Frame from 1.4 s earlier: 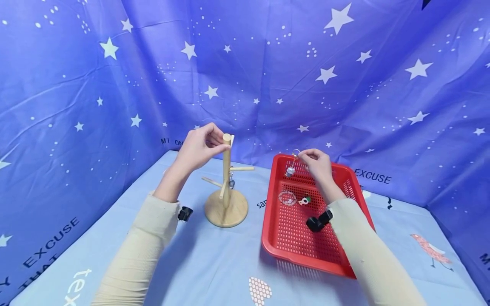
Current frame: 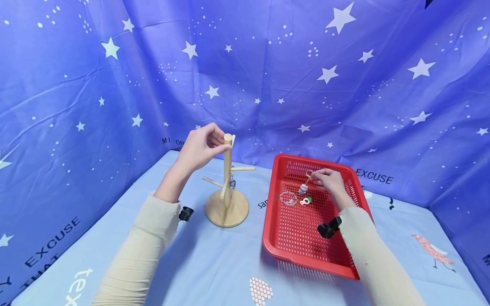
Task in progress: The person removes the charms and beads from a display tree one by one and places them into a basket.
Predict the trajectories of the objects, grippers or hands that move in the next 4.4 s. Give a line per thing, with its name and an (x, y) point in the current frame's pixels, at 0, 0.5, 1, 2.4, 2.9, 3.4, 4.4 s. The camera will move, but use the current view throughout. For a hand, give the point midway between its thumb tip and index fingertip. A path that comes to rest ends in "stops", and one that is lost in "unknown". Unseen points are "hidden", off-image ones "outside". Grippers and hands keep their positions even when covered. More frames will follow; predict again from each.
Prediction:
right hand: (317, 174) (320, 176) (324, 185) (322, 174) (313, 170) (304, 168) (286, 169)

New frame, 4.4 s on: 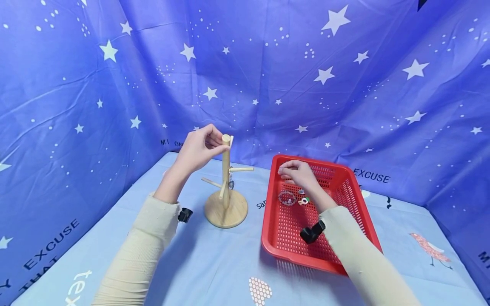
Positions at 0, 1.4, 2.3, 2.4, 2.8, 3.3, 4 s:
bright blue charm on key ring: (231, 184) (231, 184) (236, 185) (237, 183) (249, 180) (265, 180) (287, 181)
right hand: (283, 169) (244, 173) (242, 172) (244, 171) (255, 168) (272, 166) (296, 169)

